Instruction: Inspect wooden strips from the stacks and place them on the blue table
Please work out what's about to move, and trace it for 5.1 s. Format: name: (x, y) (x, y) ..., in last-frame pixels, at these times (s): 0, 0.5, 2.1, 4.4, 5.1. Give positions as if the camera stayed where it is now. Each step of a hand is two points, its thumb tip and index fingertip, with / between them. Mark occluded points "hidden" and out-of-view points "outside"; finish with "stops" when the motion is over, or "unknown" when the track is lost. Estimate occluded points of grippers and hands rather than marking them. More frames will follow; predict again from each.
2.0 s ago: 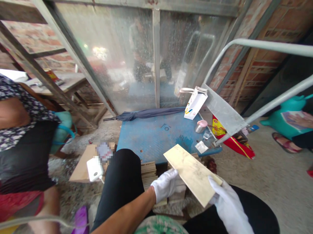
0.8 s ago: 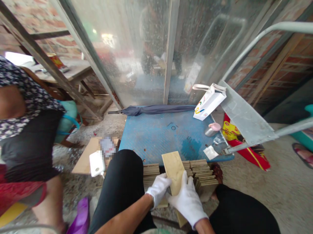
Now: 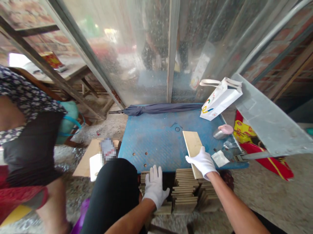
pale wooden strip: (196, 153) (196, 143) (197, 146) stops
pale wooden strip: hidden hidden hidden outside (190, 196)
right hand: (187, 157)/(201, 149) (189, 148)/(202, 141) (216, 179)/(234, 176) outside (185, 215)/(212, 190)

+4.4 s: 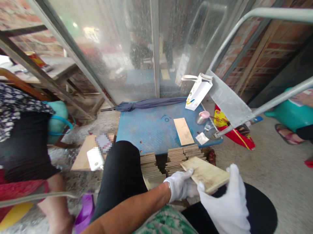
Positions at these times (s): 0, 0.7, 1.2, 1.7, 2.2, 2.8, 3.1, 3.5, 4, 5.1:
pale wooden strip: (205, 174) (177, 160) (174, 159) (184, 133) (183, 129) stops
right hand: (204, 181)/(235, 166) (174, 173)/(192, 154) unknown

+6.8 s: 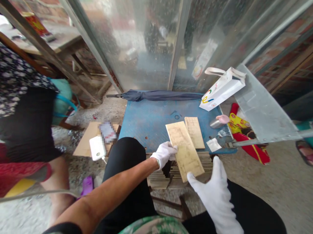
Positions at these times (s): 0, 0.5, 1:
pale wooden strip: (184, 150) (180, 151) (192, 133)
left hand: (180, 149)/(177, 148) (178, 150)/(176, 149) (179, 143)/(177, 142)
right hand: (190, 171)/(216, 158) (172, 154)/(189, 142) (183, 134)/(197, 127)

